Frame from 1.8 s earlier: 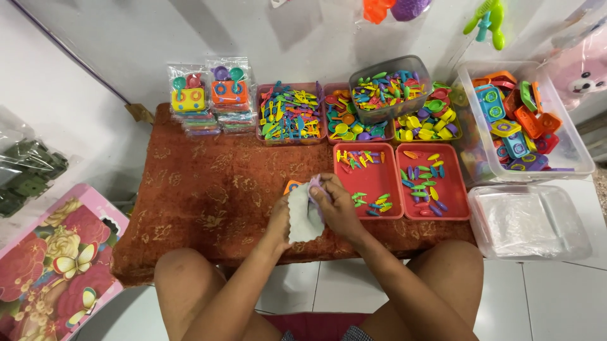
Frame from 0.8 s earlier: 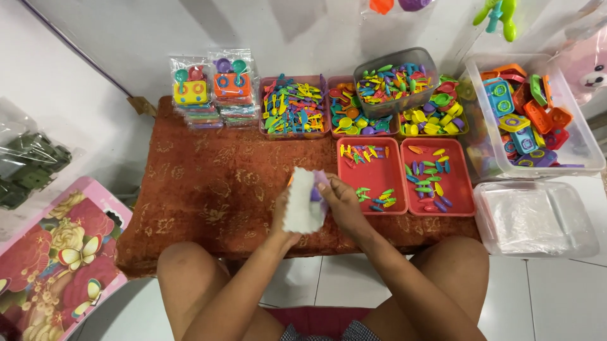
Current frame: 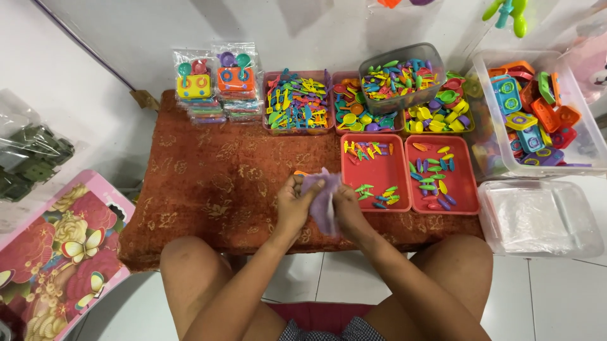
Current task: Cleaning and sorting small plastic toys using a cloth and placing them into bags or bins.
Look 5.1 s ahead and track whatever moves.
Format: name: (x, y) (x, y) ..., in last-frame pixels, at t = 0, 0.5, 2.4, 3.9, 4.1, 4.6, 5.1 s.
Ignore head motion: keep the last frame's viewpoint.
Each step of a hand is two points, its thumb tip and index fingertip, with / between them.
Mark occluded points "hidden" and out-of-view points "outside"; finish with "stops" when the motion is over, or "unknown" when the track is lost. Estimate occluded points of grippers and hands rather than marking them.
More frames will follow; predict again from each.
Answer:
white and lilac cloth: (322, 200) (323, 196) (323, 199) (313, 189) stops
left hand: (323, 182)/(314, 181) (315, 174)/(312, 181) (316, 183)/(316, 179) (310, 183)/(313, 178) (303, 180)/(307, 176) (304, 178)/(309, 181) (306, 182)/(306, 183)
right hand: (327, 185)/(323, 195) (324, 189)/(317, 185) outside/(537, 339) (329, 181)/(331, 179) (314, 193)/(317, 180) (325, 185)/(322, 185) (312, 190)/(313, 187)

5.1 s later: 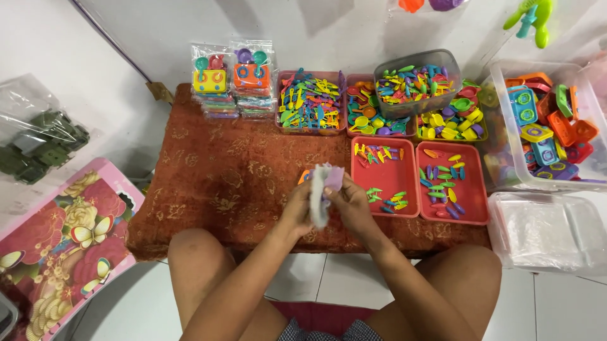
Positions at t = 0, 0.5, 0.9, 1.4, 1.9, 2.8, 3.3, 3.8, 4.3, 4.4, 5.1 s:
white and lilac cloth: (322, 192) (317, 190) (327, 192) (345, 231) (332, 284) (336, 273) (338, 272) (332, 273) (336, 279) (335, 279) (343, 275)
small purple toy pan: (325, 198) (332, 209) (338, 219) (345, 231) (341, 251) (336, 284) (339, 275) (331, 276) (326, 281) (328, 282) (333, 284)
left hand: (318, 183)/(318, 184) (313, 187)/(320, 185) (323, 189)/(331, 183) (332, 224)/(344, 225) (329, 278)/(335, 269) (330, 262)/(335, 261) (334, 269)/(344, 267) (321, 265)/(328, 270) (325, 270)/(330, 279) (326, 270)/(333, 285) (337, 275)/(337, 268)
right hand: (324, 191)/(326, 188) (321, 196)/(323, 190) (333, 182)/(331, 186) (354, 238)/(350, 235) (338, 299)/(336, 290) (338, 286)/(331, 287) (342, 269)/(346, 268) (344, 273)/(356, 280) (347, 280)/(340, 270) (351, 277)/(342, 270) (353, 274)/(348, 282)

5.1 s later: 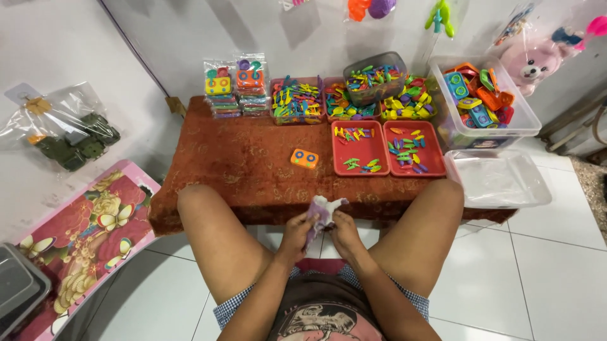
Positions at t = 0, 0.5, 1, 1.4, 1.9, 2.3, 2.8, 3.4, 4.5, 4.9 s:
white and lilac cloth: (322, 214) (319, 213) (315, 209) (320, 219) (320, 224) (317, 222) (321, 220) (315, 216) (288, 165) (258, 140)
small purple toy pan: (314, 217) (316, 216) (309, 211) (320, 220) hidden hidden hidden hidden (313, 174) (308, 172)
left hand: (318, 215)/(318, 213) (312, 207)/(316, 214) (304, 211)/(308, 213) (315, 211)/(319, 210) (315, 215)/(320, 216) (310, 211)/(315, 211) (318, 212)/(320, 214) (309, 213)/(309, 212) (276, 152)/(281, 161) (235, 124)/(248, 125)
right hand: (329, 211)/(326, 216) (322, 214)/(323, 214) (313, 215)/(318, 218) (324, 210)/(324, 219) (314, 218)/(320, 224) (313, 221)/(322, 232) (321, 213)/(321, 223) (315, 225)/(317, 232) (316, 166)/(315, 169) (302, 174)/(305, 171)

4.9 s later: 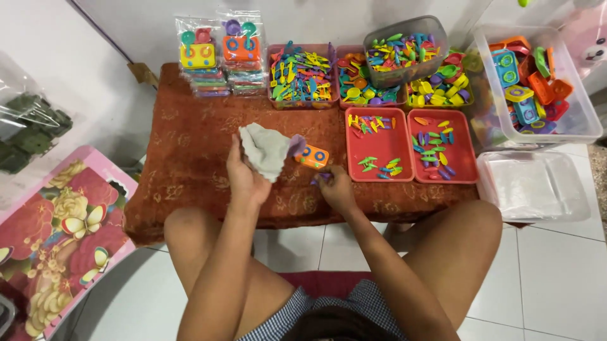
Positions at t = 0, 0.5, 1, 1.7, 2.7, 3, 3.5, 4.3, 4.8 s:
white and lilac cloth: (266, 151) (275, 141) (287, 115) (288, 132) (289, 136) (303, 137) (330, 198) (346, 253) (348, 249)
small teal toy pan: hidden hidden hidden hidden (358, 79) (319, 118) (333, 198) (335, 259) (339, 248)
left hand: (235, 133)/(251, 130) (260, 132)/(266, 127) (276, 102)/(277, 102) (282, 114)/(283, 120) (282, 121)/(284, 123) (306, 114)/(301, 125) (336, 192)/(328, 185) (319, 247)/(321, 259) (325, 262)/(326, 254)
right hand: (315, 177)/(319, 173) (378, 131)/(366, 122) (375, 101)/(373, 97) (359, 97)/(356, 98) (356, 83)/(354, 85) (320, 127)/(324, 125) (341, 221)/(344, 222) (355, 253)/(356, 236) (355, 246)/(355, 230)

